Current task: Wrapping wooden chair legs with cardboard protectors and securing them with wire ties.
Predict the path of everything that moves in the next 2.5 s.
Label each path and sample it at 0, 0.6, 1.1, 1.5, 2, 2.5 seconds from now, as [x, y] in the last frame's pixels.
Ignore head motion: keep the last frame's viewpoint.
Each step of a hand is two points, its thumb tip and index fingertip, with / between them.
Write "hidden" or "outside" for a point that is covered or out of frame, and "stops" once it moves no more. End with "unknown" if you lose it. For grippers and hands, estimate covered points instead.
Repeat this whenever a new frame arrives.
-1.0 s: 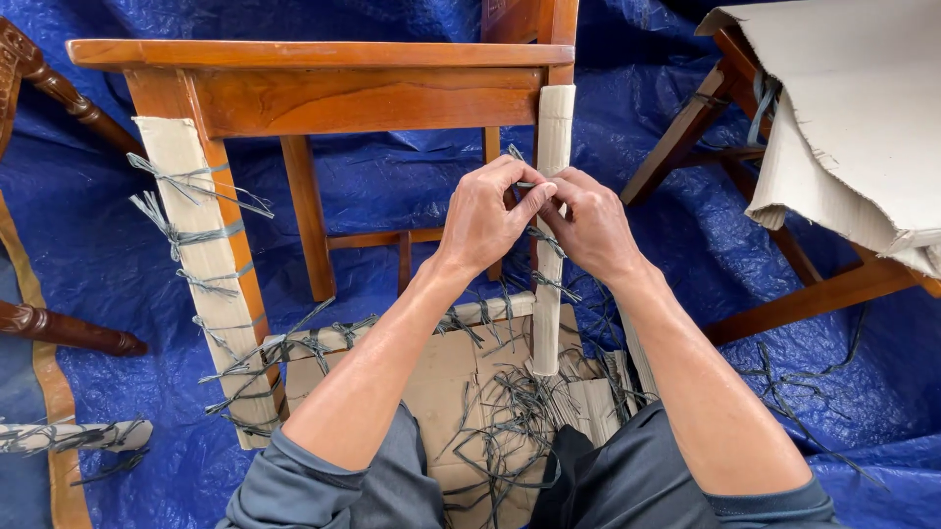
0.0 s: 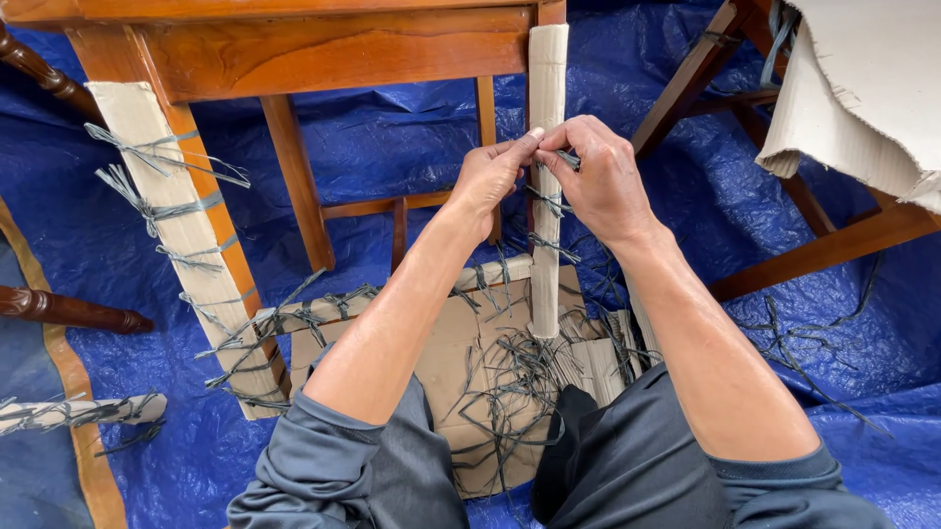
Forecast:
left hand: [538, 132]/[542, 156] [479, 125]/[485, 130] [487, 126]/[494, 133] stops
right hand: [542, 153]/[551, 146] [585, 153]/[590, 162] [572, 145]/[563, 130] [550, 152]/[544, 132] [560, 150]/[556, 140] [552, 147]/[554, 147]

